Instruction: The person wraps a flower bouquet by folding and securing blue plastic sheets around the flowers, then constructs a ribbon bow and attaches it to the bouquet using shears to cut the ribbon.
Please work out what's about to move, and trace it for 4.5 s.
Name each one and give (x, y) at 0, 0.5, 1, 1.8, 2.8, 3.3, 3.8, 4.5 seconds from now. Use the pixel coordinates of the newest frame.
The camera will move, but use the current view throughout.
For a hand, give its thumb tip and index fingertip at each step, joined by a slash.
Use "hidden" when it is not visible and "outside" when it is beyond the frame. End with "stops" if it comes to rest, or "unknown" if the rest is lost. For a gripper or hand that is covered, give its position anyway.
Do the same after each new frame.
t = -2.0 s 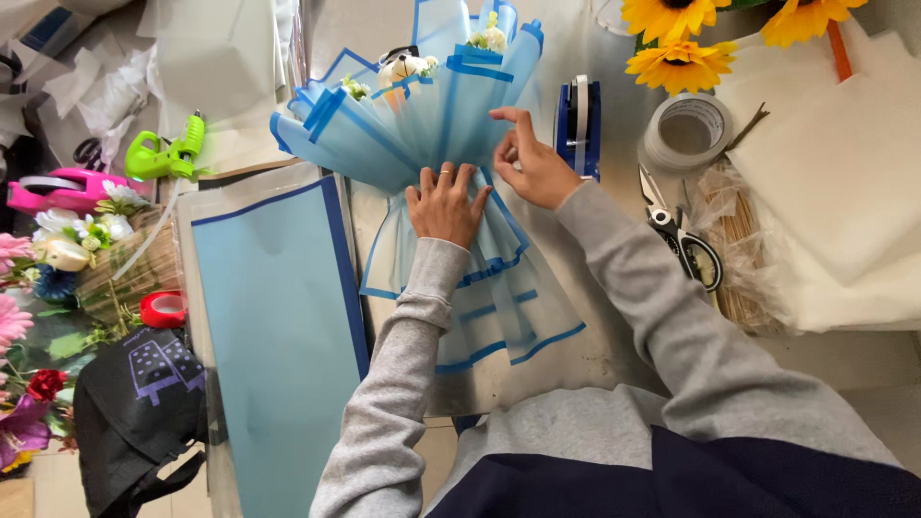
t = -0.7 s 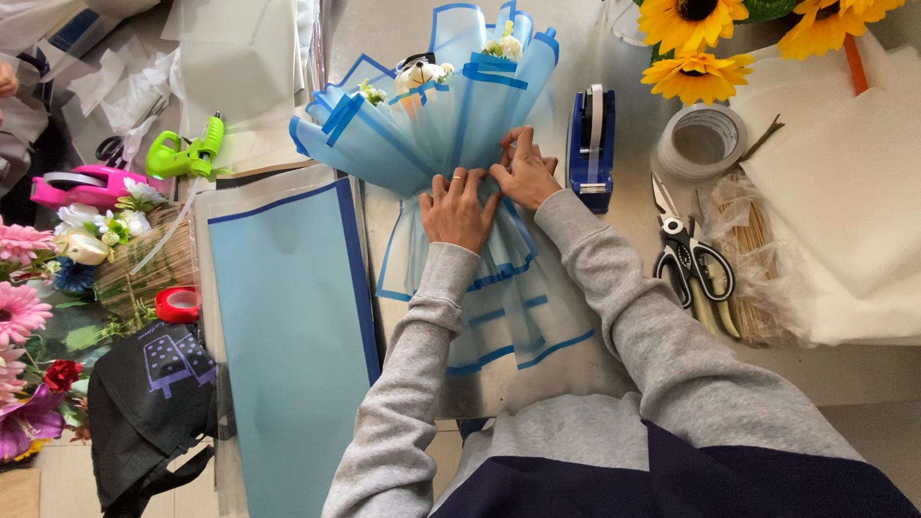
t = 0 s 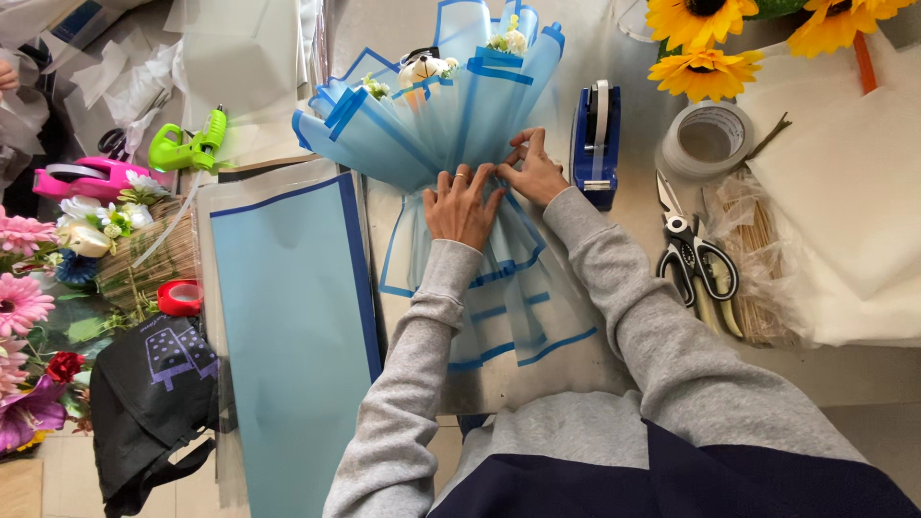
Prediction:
flower bouquet wrapped in blue plastic: (455, 163) (455, 160) (454, 164) (450, 163) (436, 169) (436, 171) (432, 171) (427, 173)
left hand: (503, 187)/(490, 170) (504, 188)/(488, 177) (505, 188)/(487, 178) (478, 178)/(480, 177) (476, 181)/(468, 178) (473, 180)/(465, 180) (474, 178)/(465, 180) (467, 190)/(471, 188)
right hand: (497, 167)/(516, 146) (505, 170)/(515, 144) (496, 174)/(514, 152) (509, 173)/(514, 167) (544, 264)/(551, 256) (530, 263)/(538, 273) (508, 234)/(521, 238) (578, 174)/(589, 168)

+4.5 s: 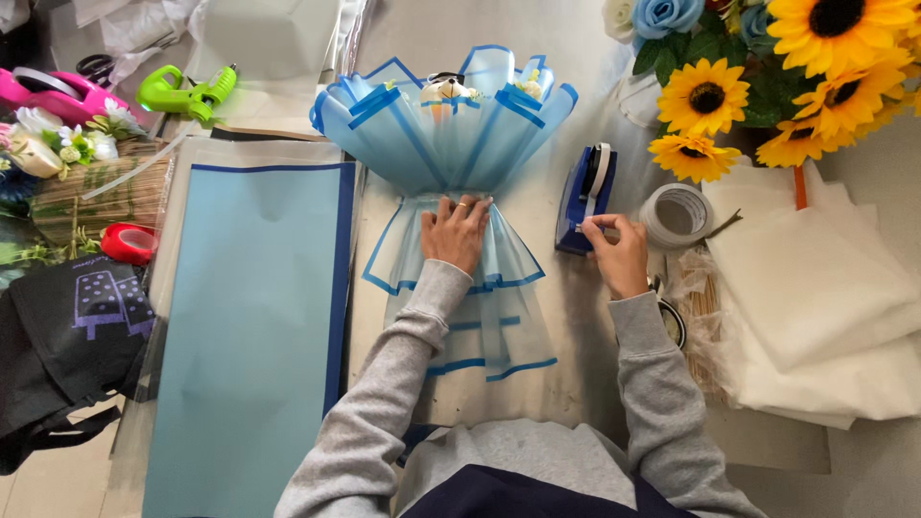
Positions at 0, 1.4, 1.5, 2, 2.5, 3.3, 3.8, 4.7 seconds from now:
left hand: (486, 212)/(488, 211) (494, 220)/(493, 202) (496, 222)/(492, 203) (495, 221)/(491, 202) (497, 220)/(490, 202) (495, 222)/(489, 204) (495, 223)/(489, 210) (389, 208)/(383, 203)
right hand: (586, 223)/(595, 221) (499, 202)/(495, 192) (495, 201)/(494, 151) (492, 192)/(500, 164) (491, 190)/(506, 167) (496, 197)/(492, 194) (492, 198)/(477, 193) (446, 230)/(459, 221)

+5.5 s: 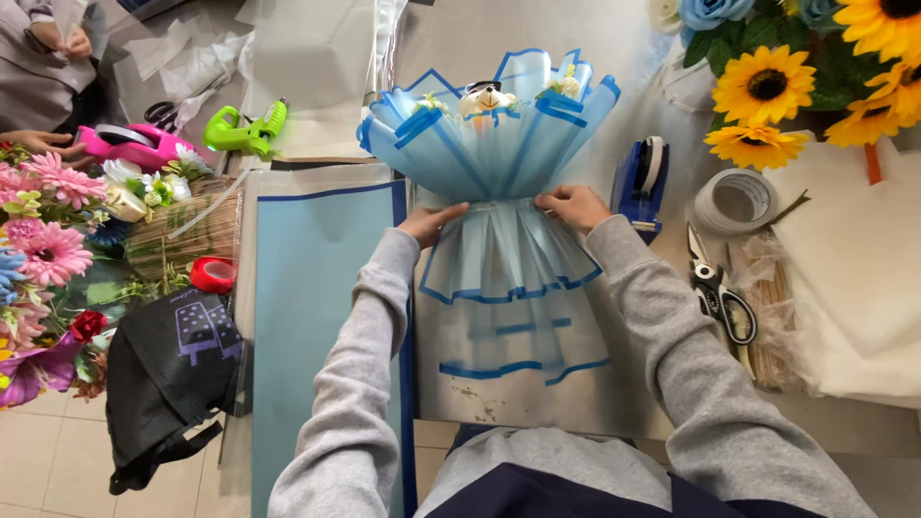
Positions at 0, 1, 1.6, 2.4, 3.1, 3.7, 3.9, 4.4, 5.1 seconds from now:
flower bouquet wrapped in blue plastic: (499, 194) (493, 194) (502, 195) (503, 205) (507, 208) (499, 217) (498, 214) (499, 215) (511, 214)
left hand: (466, 203)/(452, 206) (458, 212)/(458, 210) (473, 212)/(476, 217) (468, 219)/(473, 225) (472, 224)/(475, 224) (472, 231)/(476, 227) (470, 229)/(477, 228) (477, 231)/(481, 230) (480, 239)/(488, 238)
right hand: (532, 201)/(540, 203) (530, 193)/(534, 199) (537, 196)/(546, 202) (636, 207)/(641, 209) (632, 258)/(641, 259) (463, 218)/(450, 195) (468, 218)/(453, 174) (470, 206)/(459, 170) (451, 212)/(451, 214)

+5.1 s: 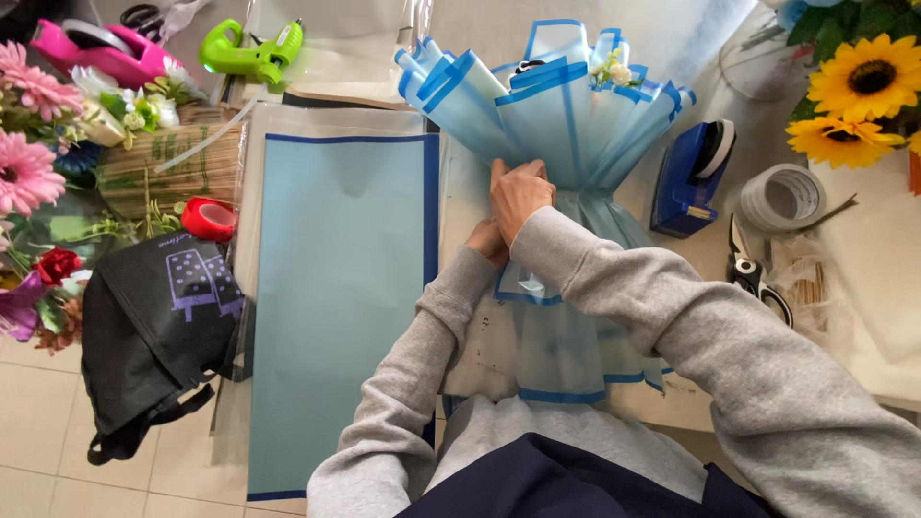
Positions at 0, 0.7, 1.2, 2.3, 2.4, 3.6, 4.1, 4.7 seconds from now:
flower bouquet wrapped in blue plastic: (561, 190) (537, 193) (526, 159) (492, 102) (480, 97) (553, 150) (573, 143) (573, 143)
left hand: (514, 213)/(520, 213) (522, 198)/(514, 207) (538, 191)/(514, 174) (530, 160)/(494, 111) (520, 154)/(485, 110) (502, 171)/(488, 174) (355, 395)/(343, 388) (367, 375)/(338, 366)
right hand: (509, 181)/(510, 182) (588, 203)/(591, 220) (582, 172)/(584, 164) (634, 229)/(612, 209) (643, 253)/(623, 237) (682, 315)/(666, 308) (644, 242)/(633, 244) (398, 361)/(380, 343)

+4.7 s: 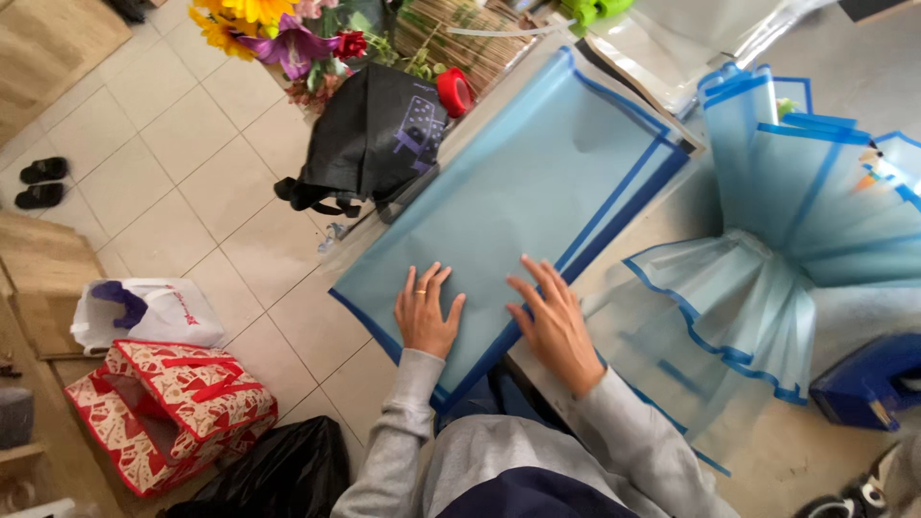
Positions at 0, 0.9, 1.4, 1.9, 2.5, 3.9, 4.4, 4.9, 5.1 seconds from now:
blue satin ribbon roll: hidden hidden hidden (416, 143) (687, 355) (838, 488) (849, 512) (834, 508) (839, 512)
black fabric bag with purple print: (371, 137) (393, 120) (389, 118) (401, 104) (448, 170) stops
light blue plastic sheet with blue border: (504, 227) (524, 227) stops
left hand: (463, 296)/(449, 272) (370, 106)/(380, 88) (353, 91)/(346, 82) (364, 83)/(363, 73) (591, 266)/(594, 247) outside/(820, 436) outside/(864, 470) outside/(852, 469) outside/(854, 471)
right hand: (508, 305)/(507, 280) (404, 184)/(390, 167) (409, 143)/(412, 152) (432, 150)/(434, 126) (709, 380)/(693, 347) outside outside outside outside

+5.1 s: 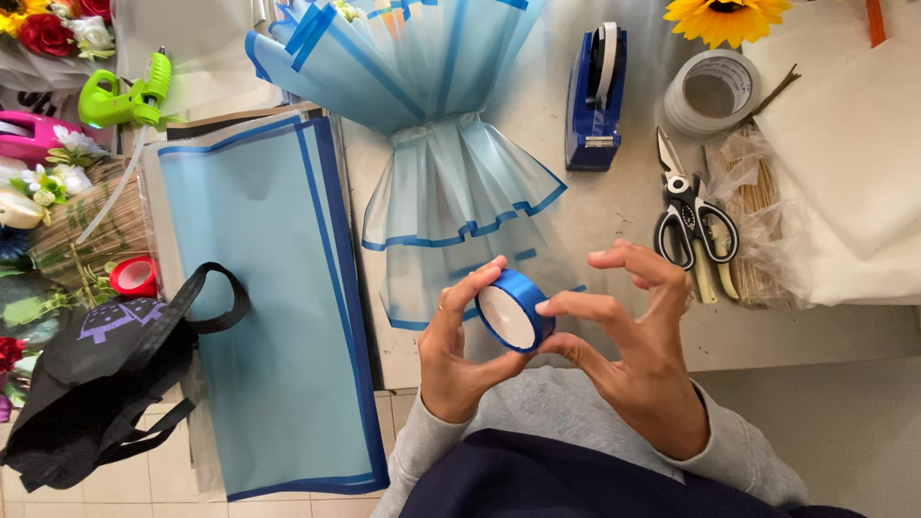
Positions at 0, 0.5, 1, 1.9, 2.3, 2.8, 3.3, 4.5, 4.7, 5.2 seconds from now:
blue satin ribbon roll: (514, 311) (514, 312) (513, 309) (488, 273) (475, 278) (510, 281) (551, 277) (572, 226) (579, 200) (572, 188)
left hand: (540, 346)/(493, 273) (540, 344)/(495, 273) (537, 342)/(496, 270) (518, 306)/(467, 244) (502, 311)/(454, 255) (544, 319)/(497, 248) (529, 283)/(512, 244) (469, 277)/(466, 261) (508, 291)/(511, 250) (432, 259)/(448, 256)
right hand: (545, 342)/(547, 317) (544, 343)/(552, 326) (545, 345)/(544, 295) (536, 329)/(540, 328) (629, 220)/(643, 216) (616, 201)/(648, 158) (568, 286)/(596, 231) (582, 291)/(581, 282) (573, 279)/(570, 276) (570, 259)/(565, 211)

